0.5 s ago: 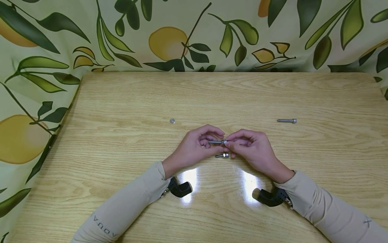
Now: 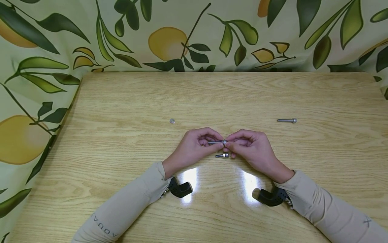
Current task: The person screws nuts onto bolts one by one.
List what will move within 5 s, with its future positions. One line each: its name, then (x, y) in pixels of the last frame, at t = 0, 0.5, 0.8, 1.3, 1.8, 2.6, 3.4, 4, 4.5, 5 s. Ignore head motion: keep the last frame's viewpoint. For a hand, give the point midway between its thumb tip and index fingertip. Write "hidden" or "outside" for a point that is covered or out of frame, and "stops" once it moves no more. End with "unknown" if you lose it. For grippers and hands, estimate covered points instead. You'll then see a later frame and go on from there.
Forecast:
left hand: (225, 144) (218, 139) (217, 143) (216, 148) (214, 149) (214, 145) (181, 121) (177, 126) (177, 123) (177, 120)
right hand: (229, 143) (232, 140) (233, 142) (231, 148) (230, 149) (236, 140) (281, 105) (298, 105) (297, 119) (293, 121)

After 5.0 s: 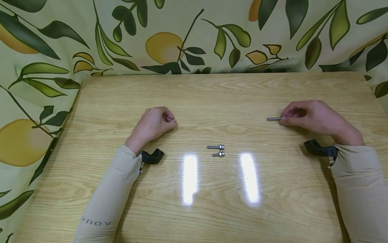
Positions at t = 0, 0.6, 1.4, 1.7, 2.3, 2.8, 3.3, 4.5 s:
long steel bolt: (276, 119) (265, 114) (240, 118) (233, 120) (224, 120) (220, 123) (218, 127) (217, 128)
steel hex nut: (174, 121) (184, 116) (197, 122) (202, 124) (207, 122) (208, 125) (209, 126) (209, 128)
left hand: (174, 121) (185, 118) (199, 123) (204, 125) (207, 123) (210, 125) (211, 127) (211, 128)
right hand: (286, 120) (277, 111) (249, 118) (243, 121) (233, 120) (229, 123) (227, 127) (226, 130)

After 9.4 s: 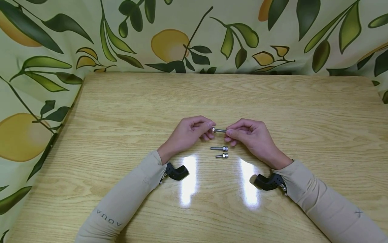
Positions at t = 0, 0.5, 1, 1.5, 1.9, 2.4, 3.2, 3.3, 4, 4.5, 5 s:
left hand: (216, 127) (217, 128) (218, 130) (218, 132) (219, 133) (219, 132) (219, 133) (219, 134) (220, 134) (220, 134) (218, 124)

